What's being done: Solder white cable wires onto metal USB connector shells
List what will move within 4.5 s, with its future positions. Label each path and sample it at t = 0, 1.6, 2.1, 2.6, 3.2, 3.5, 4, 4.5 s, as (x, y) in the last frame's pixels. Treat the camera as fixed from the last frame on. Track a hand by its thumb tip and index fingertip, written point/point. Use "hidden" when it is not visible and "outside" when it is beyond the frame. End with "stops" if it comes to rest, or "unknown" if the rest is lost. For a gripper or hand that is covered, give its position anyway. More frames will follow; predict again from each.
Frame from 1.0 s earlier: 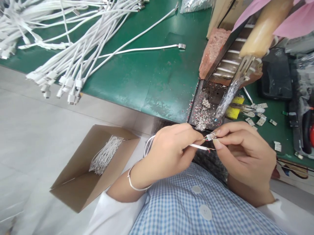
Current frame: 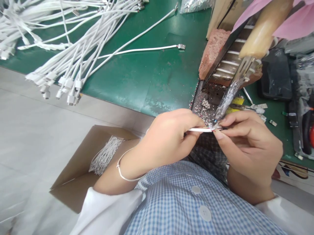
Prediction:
white cable with metal USB connector: (199, 129) (191, 160) (190, 159) (189, 158) (181, 157) (184, 159) (183, 159) (182, 165)
white cable with bare wire ends: (194, 130) (181, 160) (181, 161) (179, 161) (171, 162) (174, 163) (172, 162) (173, 170)
red-handled scissors: (312, 134) hidden (214, 174) (212, 170) (206, 172) (206, 171) (205, 168) (211, 180)
left hand: (195, 130)/(204, 135) (205, 162)/(198, 166) (201, 159)/(199, 165) (200, 158)/(199, 164) (193, 158)/(192, 162) (195, 159)/(196, 165) (194, 159)/(195, 164) (197, 165)/(194, 172)

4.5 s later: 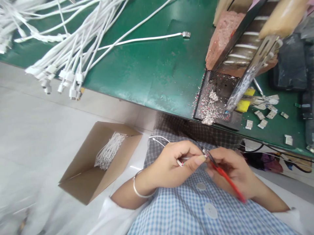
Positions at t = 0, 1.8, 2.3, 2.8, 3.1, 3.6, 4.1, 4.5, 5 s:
white cable with metal USB connector: (189, 158) (197, 162) (199, 151) (200, 150) (202, 150) (203, 141) (201, 122) (202, 120) (201, 119)
white cable with bare wire ends: (180, 163) (185, 164) (185, 152) (187, 153) (190, 160) (190, 148) (188, 121) (190, 119) (189, 119)
red-handled scissors: (222, 172) outside outside outside outside hidden hidden hidden hidden
left hand: (205, 158)/(202, 165) (212, 167)/(207, 172) (215, 155)/(207, 156) (216, 156)/(211, 160) (213, 153)/(215, 157) (209, 142)/(211, 146) (210, 124)/(208, 129) (214, 121)/(212, 127) (213, 120)/(212, 127)
right hand: (207, 167)/(205, 164) (256, 160)/(255, 150) (235, 151)/(232, 156) (225, 143)/(222, 141) (222, 142)/(223, 143) (230, 140)/(233, 133) (225, 129)/(228, 132) (227, 127)/(230, 131) (226, 127)/(230, 130)

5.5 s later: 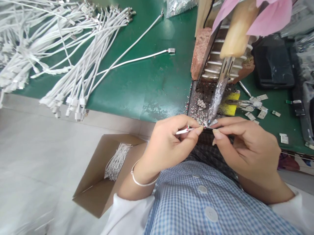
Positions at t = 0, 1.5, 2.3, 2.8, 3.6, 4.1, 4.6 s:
white cable with metal USB connector: (191, 129) (191, 136) (194, 134) (194, 136) (193, 149) (147, 148) hidden
white cable with bare wire ends: (181, 133) (186, 145) (189, 144) (188, 146) (184, 154) (140, 160) (84, 185)
small thin black tool: (214, 129) hidden hidden hidden hidden (203, 160) (203, 161)
left hand: (198, 130)/(199, 135) (198, 137)/(201, 142) (205, 134)/(205, 140) (204, 137)/(204, 142) (204, 150)/(204, 154) (151, 149)/(156, 149) (82, 154)/(83, 152)
right hand: (214, 133)/(215, 137) (217, 135)/(219, 134) (216, 133)/(218, 134) (216, 136)/(216, 138) (222, 149)/(223, 152) (205, 163)/(204, 167) (203, 162)/(202, 164)

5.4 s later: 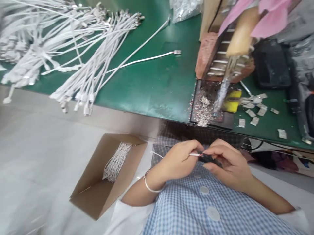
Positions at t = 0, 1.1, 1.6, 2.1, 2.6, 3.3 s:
white cable with bare wire ends: (193, 155) (201, 158) (203, 158) (203, 162) (203, 162) (199, 157)
left hand: (194, 154)/(203, 157) (215, 160)/(214, 161) (215, 159)/(215, 161) (219, 166)/(214, 167) (220, 167)/(215, 168) (216, 158)/(212, 161)
right hand: (205, 163)/(204, 156) (222, 154)/(223, 159) (224, 156)/(222, 159) (226, 161)/(224, 164) (221, 160)/(227, 168) (221, 159)/(220, 156)

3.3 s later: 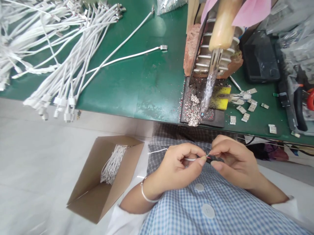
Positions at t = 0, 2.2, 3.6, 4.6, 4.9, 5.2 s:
red-handled scissors: (309, 96) (263, 167) (216, 169) (227, 175) (215, 171) (217, 163)
left hand: (206, 160)/(204, 162) (203, 155)/(199, 158) (204, 160)/(202, 161) (205, 164)/(204, 165) (203, 160)/(202, 166) (202, 161)/(207, 164)
right hand: (211, 161)/(211, 158) (239, 164)/(240, 153) (203, 157)/(201, 158) (205, 180)/(206, 182) (201, 160)/(201, 163) (201, 158)/(202, 166)

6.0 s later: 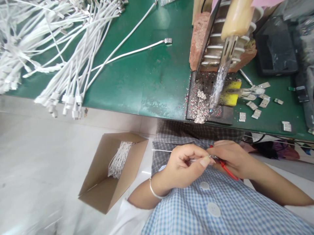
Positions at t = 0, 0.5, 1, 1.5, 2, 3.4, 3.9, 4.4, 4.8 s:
left hand: (210, 160)/(210, 168) (210, 158)/(212, 163) (210, 159)/(209, 165) (213, 162)/(210, 168) (213, 162)/(209, 168) (214, 161)/(209, 166) (214, 161)/(210, 165) (208, 154)/(208, 155) (208, 156)/(211, 160)
right hand: (210, 162)/(206, 160) (205, 161)/(208, 165) (207, 159)/(207, 157) (212, 162)/(208, 159) (212, 160)/(207, 159) (213, 159)/(209, 155) (213, 155)/(208, 155) (200, 161)/(206, 164) (206, 157)/(206, 159)

